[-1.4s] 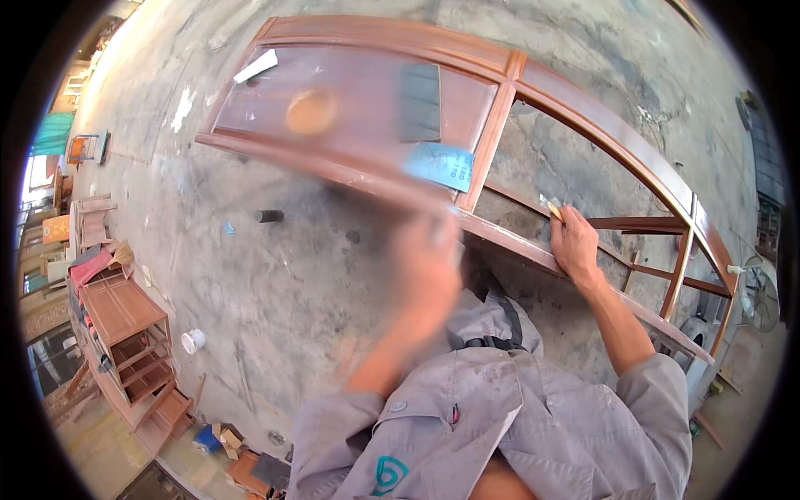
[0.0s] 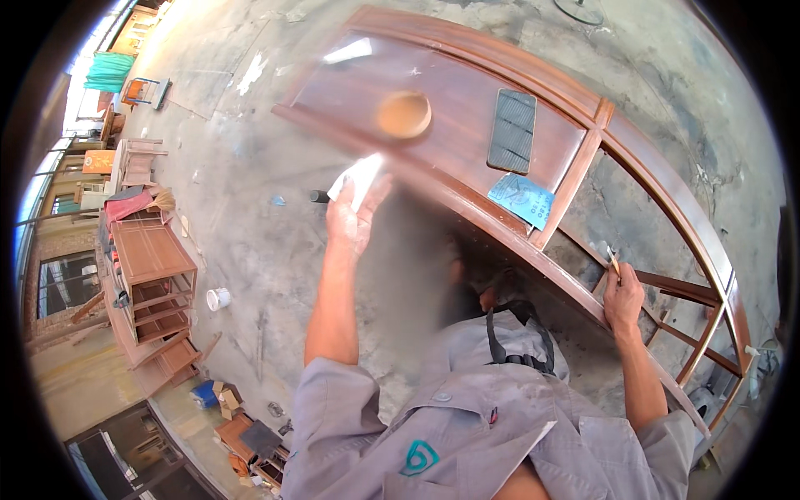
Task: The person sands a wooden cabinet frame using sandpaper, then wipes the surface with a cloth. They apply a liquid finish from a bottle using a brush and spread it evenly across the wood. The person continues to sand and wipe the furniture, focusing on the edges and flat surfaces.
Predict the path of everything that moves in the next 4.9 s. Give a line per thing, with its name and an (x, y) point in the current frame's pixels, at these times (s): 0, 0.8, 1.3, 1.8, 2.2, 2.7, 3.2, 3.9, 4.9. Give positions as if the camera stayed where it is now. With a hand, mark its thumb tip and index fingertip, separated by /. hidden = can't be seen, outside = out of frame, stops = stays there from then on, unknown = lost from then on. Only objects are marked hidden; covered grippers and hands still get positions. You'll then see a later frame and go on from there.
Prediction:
folded blue and white sandpaper: (358, 179) (383, 177) (482, 235) (419, 192) (468, 225) (491, 237) (522, 263) (533, 272) (479, 238)
left hand: (350, 177)/(363, 165) (393, 187)/(390, 159) (478, 254)/(484, 228) (430, 211)/(438, 184) (463, 239)/(478, 213) (484, 256)/(502, 233) (509, 272)/(530, 259) (513, 278)/(535, 265) (495, 263)/(506, 238)

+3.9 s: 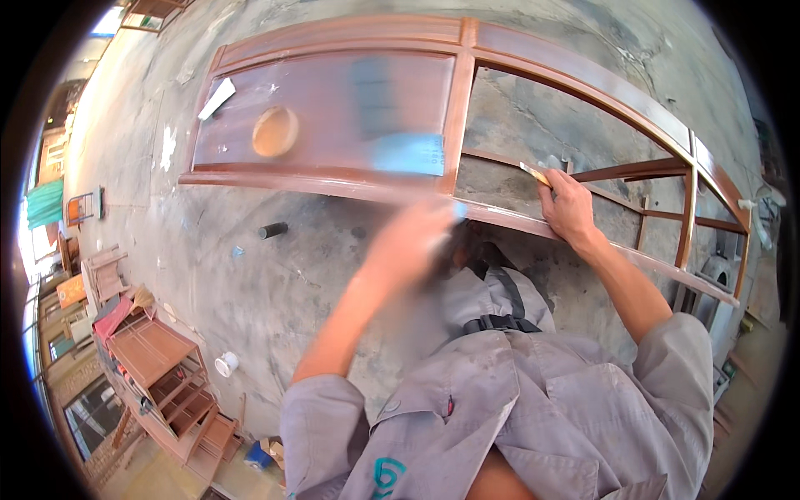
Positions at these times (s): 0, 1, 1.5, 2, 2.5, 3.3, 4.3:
folded blue and white sandpaper: (451, 219) (383, 210) (479, 223) (344, 170) (343, 176) stops
small wooden-handled scraper: (536, 175) (539, 175) (531, 176) (502, 186) (478, 208) (466, 208) (456, 202)
left hand: (435, 234)/(450, 211) (411, 227)/(408, 198) (460, 242)/(462, 211) (349, 171)/(343, 152) stops
right hand: (541, 184)/(547, 182) (543, 184)/(548, 183) (541, 181)/(544, 179) (522, 204)/(504, 176) (502, 225)/(472, 208) (492, 220)/(456, 206) (482, 221)/(450, 202)

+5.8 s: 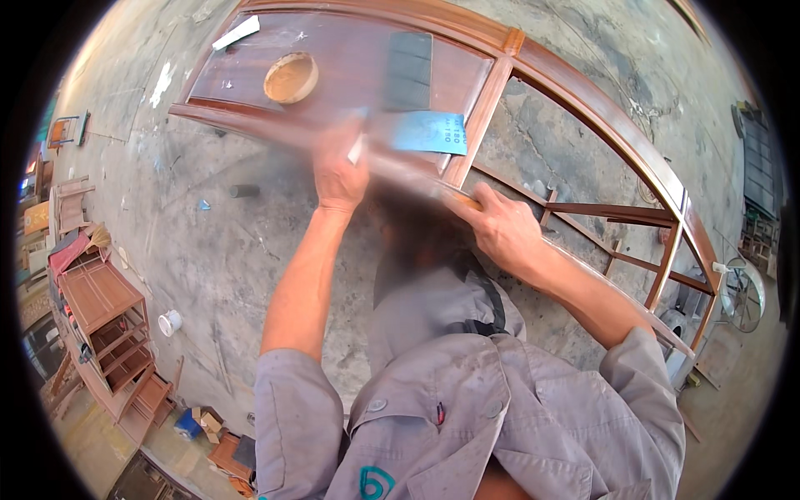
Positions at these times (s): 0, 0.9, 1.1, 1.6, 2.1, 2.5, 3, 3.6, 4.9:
folded blue and white sandpaper: hidden (355, 141) (355, 142) (355, 144) (358, 143) (356, 144) (356, 144) (393, 208) (420, 202)
small wooden-handled scraper: (460, 196) (454, 194) (445, 189) (455, 196) (484, 212) (468, 198) (459, 194) (529, 188) (527, 187)
right hand: (473, 224)/(446, 195) (467, 243)/(443, 193) (462, 243)/(436, 190) (474, 227)/(446, 195) (505, 238)/(479, 212) (498, 214)/(469, 197) (484, 207)/(453, 191) (539, 207)/(538, 182) (535, 205)/(535, 187)

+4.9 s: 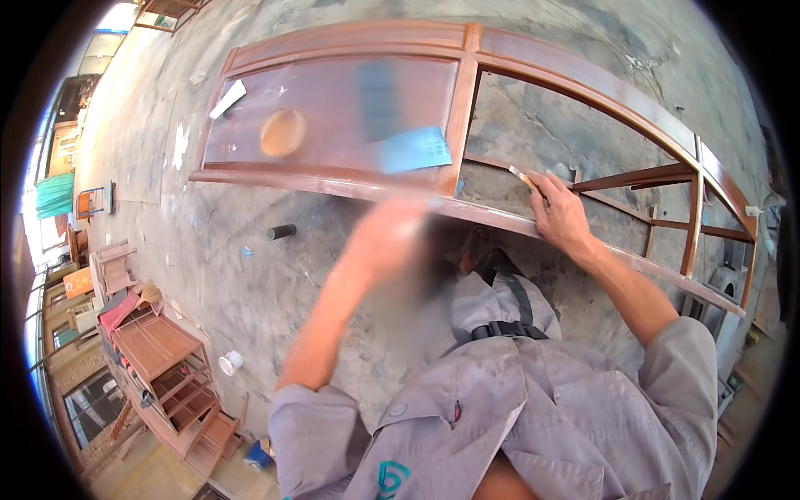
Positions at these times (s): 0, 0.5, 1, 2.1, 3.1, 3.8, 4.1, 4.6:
folded blue and white sandpaper: (418, 217) (356, 214) (387, 209) (257, 189) (205, 173) (201, 183) (203, 181) (231, 179)
small wooden-handled scraper: (522, 177) (523, 178) (528, 177) (557, 181) stops
left hand: (403, 228)/(423, 203) (367, 222)/(379, 195) (374, 221)/(385, 192) (255, 199)/(258, 176) (214, 177)/(205, 165) (214, 185)/(205, 176) (216, 183)/(205, 180) (228, 187)/(215, 176)
right hand: (534, 193)/(530, 176) (535, 193)/(531, 176) (541, 192)/(534, 176) (569, 190)/(564, 178) (575, 193)/(572, 187) stops

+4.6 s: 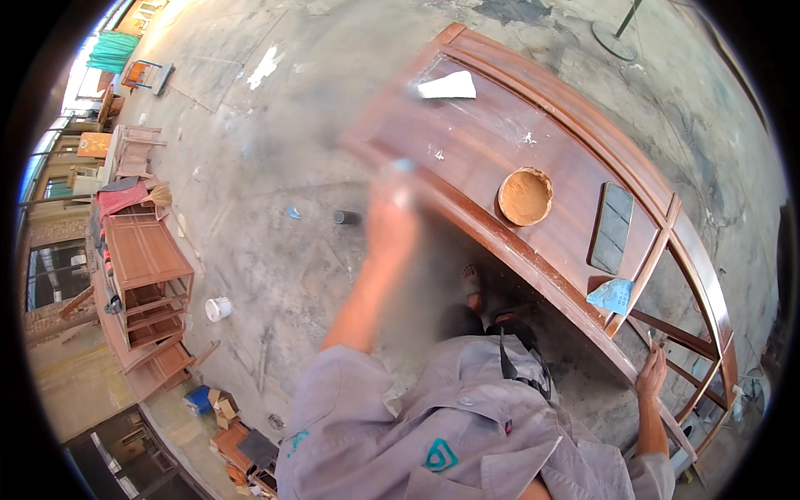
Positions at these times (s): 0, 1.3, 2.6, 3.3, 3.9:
folded blue and white sandpaper: (402, 180) (487, 245) (480, 273) (508, 271) (404, 186)
small wooden-handled scraper: (651, 340) (648, 339) (579, 300) stops
left hand: (394, 187)/(382, 162) (473, 258)/(483, 229) (381, 213)/(386, 196) (410, 105)/(409, 108) (410, 105)/(407, 110)
right hand: (655, 352)/(651, 344) (654, 350)/(652, 341) (486, 291)/(488, 249) (497, 294)/(518, 250) (403, 228)/(421, 189)

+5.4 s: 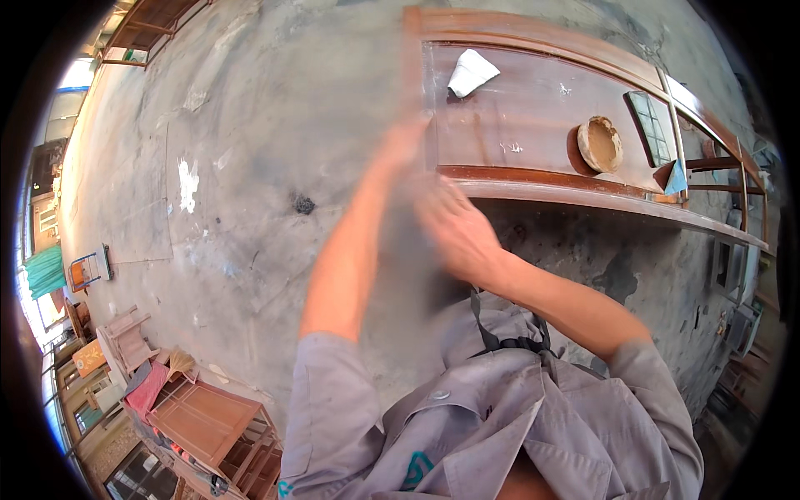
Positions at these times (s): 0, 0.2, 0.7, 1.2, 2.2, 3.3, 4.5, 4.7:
folded blue and white sandpaper: (428, 200) (463, 215) (417, 197) (519, 218) (512, 203) (439, 198) (495, 207) (573, 208)
left hand: (424, 118)/(421, 120) (421, 120)/(421, 123) (428, 119)/(424, 124) (423, 118)/(420, 123) (418, 119)/(405, 131) (422, 122)/(417, 129) (413, 124)/(411, 131) (415, 123)/(409, 132)
right hand: (436, 243)/(427, 189) (452, 235)/(440, 190) (439, 238)/(420, 196) (523, 240)/(514, 195) (530, 219)/(495, 192) (462, 209)/(422, 183) (512, 217)/(488, 189) (573, 217)/(553, 190)

